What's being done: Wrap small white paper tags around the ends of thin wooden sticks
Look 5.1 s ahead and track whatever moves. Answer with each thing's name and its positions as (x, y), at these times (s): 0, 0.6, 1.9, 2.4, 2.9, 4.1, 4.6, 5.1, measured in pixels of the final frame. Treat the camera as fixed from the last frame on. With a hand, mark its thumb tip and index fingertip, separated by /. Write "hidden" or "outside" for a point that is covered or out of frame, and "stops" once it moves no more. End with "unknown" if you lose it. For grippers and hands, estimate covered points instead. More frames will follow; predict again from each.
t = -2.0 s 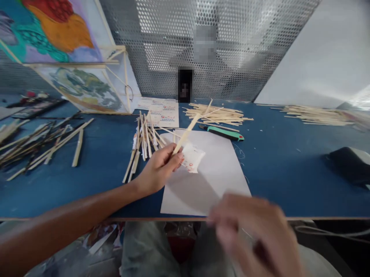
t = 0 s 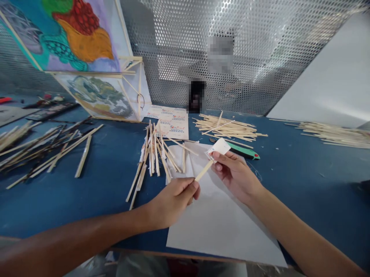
small folded white printed paper: (219, 149) (203, 163) (223, 139) (223, 139) (215, 146) (221, 150) (230, 142) (219, 159)
left hand: (200, 180)/(195, 199) (201, 177)/(196, 196) (200, 176)/(194, 196) (200, 177)/(193, 195) (200, 177)/(195, 198) (202, 181)/(195, 201) (202, 180)/(195, 201) (199, 178)/(201, 191)
right hand: (213, 153)/(212, 154) (203, 160)/(202, 168) (213, 149)/(211, 153) (212, 150)/(210, 152) (210, 154)/(208, 156) (213, 154)/(220, 160) (225, 146)/(230, 151) (216, 157)/(215, 155)

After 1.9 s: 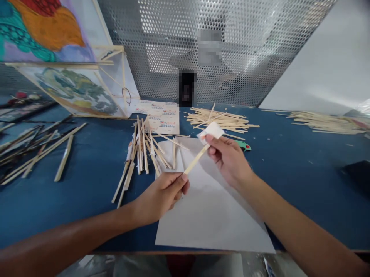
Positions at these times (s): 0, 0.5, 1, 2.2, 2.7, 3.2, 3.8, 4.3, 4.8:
flat wooden stick: (199, 155) (199, 156) (196, 159) (198, 164) (201, 159) (199, 160) (190, 155) (195, 162) (189, 155)
small folded white printed paper: (211, 134) (210, 133) (203, 142) (209, 145) (218, 136) (206, 154) (208, 142) (211, 152) (196, 157)
left hand: (188, 174)/(183, 194) (189, 174)/(182, 194) (188, 174)/(184, 196) (191, 179)/(184, 200) (191, 178)/(184, 200) (187, 176)/(190, 189) (182, 169)/(181, 185) (186, 173)/(183, 191) (183, 169)/(181, 184)
right hand: (201, 145)/(199, 149) (199, 146)/(198, 148) (197, 150)/(196, 152) (201, 150)/(208, 155) (213, 140)/(219, 146) (203, 152)/(203, 151) (205, 144)/(208, 151) (206, 157)/(220, 158) (192, 154)/(201, 167)

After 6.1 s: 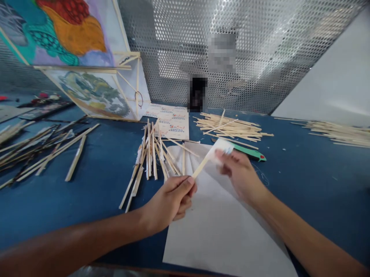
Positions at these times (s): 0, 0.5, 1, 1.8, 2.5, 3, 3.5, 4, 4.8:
flat wooden stick: (205, 162) (206, 164) (208, 165) (207, 161) (213, 166) (226, 177) (226, 176) (224, 175) (212, 160)
small folded white printed paper: (221, 151) (208, 171) (212, 166) (239, 138) (250, 143) (257, 143) (265, 143) (250, 153) (211, 171)
left hand: (196, 179)/(191, 198) (197, 179)/(189, 197) (194, 183)/(189, 198) (195, 182)/(187, 197) (196, 185)/(188, 205) (193, 188)/(200, 202) (196, 188)/(203, 201) (203, 187)/(205, 203) (196, 178)/(193, 198)
right hand: (214, 157)/(223, 173) (218, 152)/(226, 168) (217, 153)/(225, 173) (224, 147)/(233, 163) (247, 141)/(248, 165) (255, 141)/(260, 165) (263, 140)/(263, 164) (240, 155)/(253, 179) (208, 171)/(221, 189)

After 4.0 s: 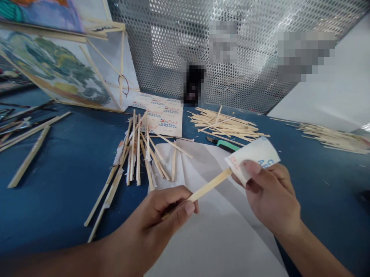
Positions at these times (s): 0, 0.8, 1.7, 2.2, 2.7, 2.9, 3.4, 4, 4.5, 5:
flat wooden stick: (219, 180) (206, 162) (224, 155) (22, 133) (28, 138) stops
small folded white printed paper: (253, 159) (205, 177) (313, 142) (229, 155) (223, 162) (220, 170) (200, 181) stops
thin wooden stick: (175, 146) (175, 146) (175, 146) (175, 146) (175, 146) (176, 145) (183, 140) (186, 165) (165, 163) (184, 196)
left hand: (196, 202)/(197, 220) (187, 190)/(183, 213) (188, 210)/(186, 230) outside (150, 169)/(154, 171) (172, 150)/(181, 151) (174, 143)/(183, 136) (140, 145)/(138, 144) (144, 155)/(148, 149) (164, 151)/(175, 142)
right hand: (244, 162)/(257, 191) (203, 179)/(217, 201) (299, 124)/(296, 146) (225, 163)/(245, 182) (219, 170)/(238, 184) (223, 169)/(241, 180) (230, 167)/(223, 147) (237, 197)/(232, 196) (222, 207)/(217, 215) (211, 256)/(236, 270)

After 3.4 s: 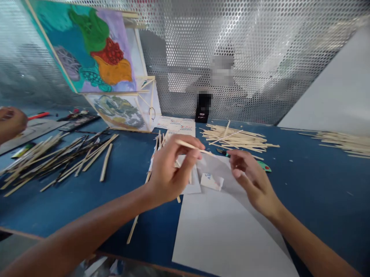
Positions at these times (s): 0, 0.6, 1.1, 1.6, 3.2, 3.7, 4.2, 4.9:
thin wooden stick: (199, 150) (202, 167) (188, 165) (202, 189) (224, 213) (222, 210) (206, 209) (193, 177)
left hand: (196, 151)/(200, 147) (178, 153)/(178, 152) (181, 157)/(183, 154) (189, 156)/(195, 151) (187, 236)/(198, 229) (216, 248)/(218, 243) (202, 224)/(218, 225) (197, 172)/(201, 184)
right hand: (233, 168)/(228, 155) (238, 186)/(233, 184) (229, 196)/(226, 202) (222, 225)/(239, 234) unknown

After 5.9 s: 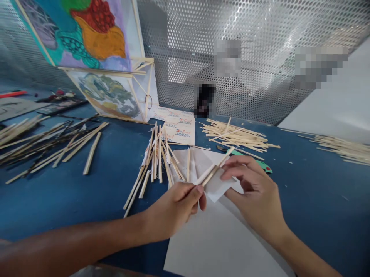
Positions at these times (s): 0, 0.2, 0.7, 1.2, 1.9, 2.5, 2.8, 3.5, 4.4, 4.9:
small folded white printed paper: (219, 183) (214, 176) (211, 176) (219, 166) (236, 158) (242, 151) (225, 166) (214, 174) (239, 156) (246, 149)
thin wooden stick: (205, 182) (208, 180) (210, 188) (211, 186) (212, 190) (213, 189) (210, 191) (207, 189) (221, 181) (219, 182)
left hand: (206, 183)/(203, 211) (206, 186)/(207, 212) (211, 192)/(205, 213) (212, 194)/(205, 213) (211, 197)/(205, 216) (211, 197)/(204, 216) (211, 197)/(204, 216) (209, 190)/(206, 211) (209, 191)/(203, 213) (211, 194)/(202, 216)
right hand: (221, 182)/(223, 180) (219, 181)/(230, 167) (216, 167)/(217, 178) (220, 165)/(221, 173) (232, 158)/(233, 161) (229, 158)/(231, 161) (227, 158)/(229, 158) (214, 168)/(215, 173) (221, 167)/(226, 170) (232, 156)/(237, 159)

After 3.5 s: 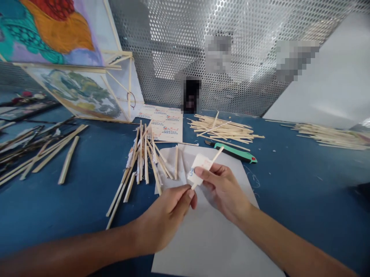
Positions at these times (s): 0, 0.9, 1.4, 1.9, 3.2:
small folded white printed paper: (199, 170) (223, 150) (229, 142) hidden (256, 175)
thin wooden stick: (195, 185) (207, 177) (205, 178) (213, 178) (221, 171)
left hand: (196, 187)/(194, 208) (196, 188)/(191, 210) (198, 190)/(190, 213) (197, 191)/(188, 213) (173, 185)/(180, 178)
right hand: (199, 164)/(201, 169) (207, 163)/(212, 165) (216, 151)/(222, 154) unknown

